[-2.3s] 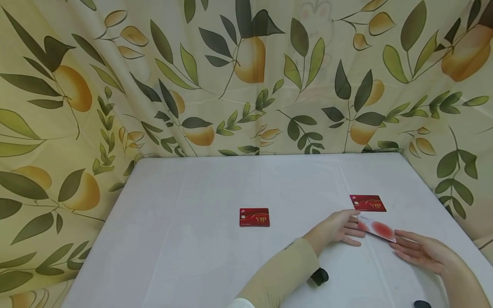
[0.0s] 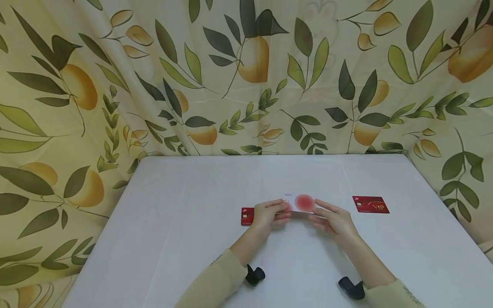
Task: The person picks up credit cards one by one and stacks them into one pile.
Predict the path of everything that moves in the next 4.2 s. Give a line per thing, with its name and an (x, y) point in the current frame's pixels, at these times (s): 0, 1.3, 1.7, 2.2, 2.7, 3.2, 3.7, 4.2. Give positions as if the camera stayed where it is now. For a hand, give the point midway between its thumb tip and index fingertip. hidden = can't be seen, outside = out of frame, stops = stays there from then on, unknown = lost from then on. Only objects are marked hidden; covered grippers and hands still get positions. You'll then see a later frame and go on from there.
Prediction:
white card with red circles: (299, 203) (259, 211) (256, 214) stops
left hand: (295, 202) (256, 212) (254, 215) (253, 217) (253, 218) (252, 217) (251, 217) (263, 210)
right hand: (325, 202) (282, 211) (278, 213) (277, 215) (276, 216) (277, 215) (280, 213) (312, 203)

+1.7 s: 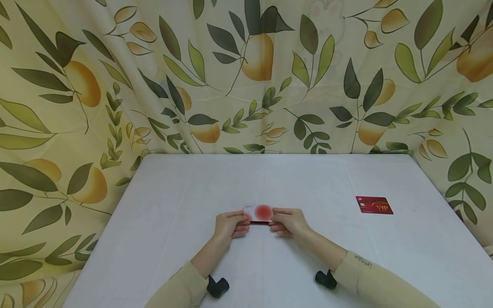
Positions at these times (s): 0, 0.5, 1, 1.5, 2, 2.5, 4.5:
left hand: (256, 215) (256, 216) (255, 217) (254, 217) (253, 216) (266, 209) (358, 195)
right hand: (280, 212) (279, 214) (279, 215) (279, 215) (282, 213) (316, 202) unknown

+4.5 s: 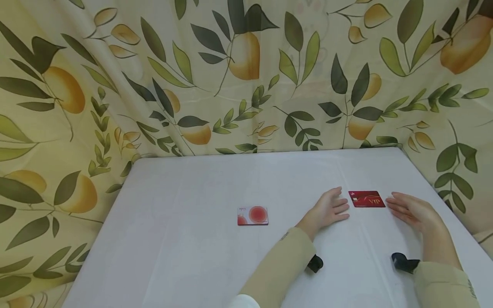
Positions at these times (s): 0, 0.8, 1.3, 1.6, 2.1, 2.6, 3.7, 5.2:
red VIP card: (367, 199) (365, 198) (364, 201) (362, 201) (358, 203) (357, 204) (349, 203) (320, 195)
left hand: (350, 189) (349, 188) (350, 190) (349, 189) (344, 190) (342, 191) (343, 197) (315, 195)

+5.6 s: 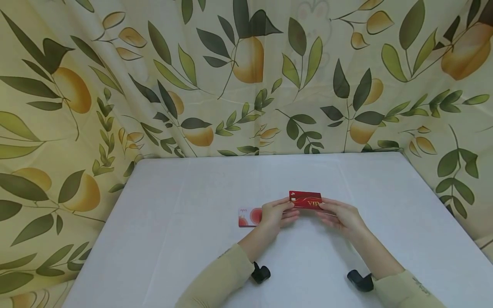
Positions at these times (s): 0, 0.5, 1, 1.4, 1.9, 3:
red VIP card: (306, 200) (285, 204) (266, 210) (256, 214) stops
left hand: (301, 199) (280, 204) (262, 212) (251, 214) stops
right hand: (330, 199) (309, 203) (290, 209) (278, 213) (275, 216) (275, 217)

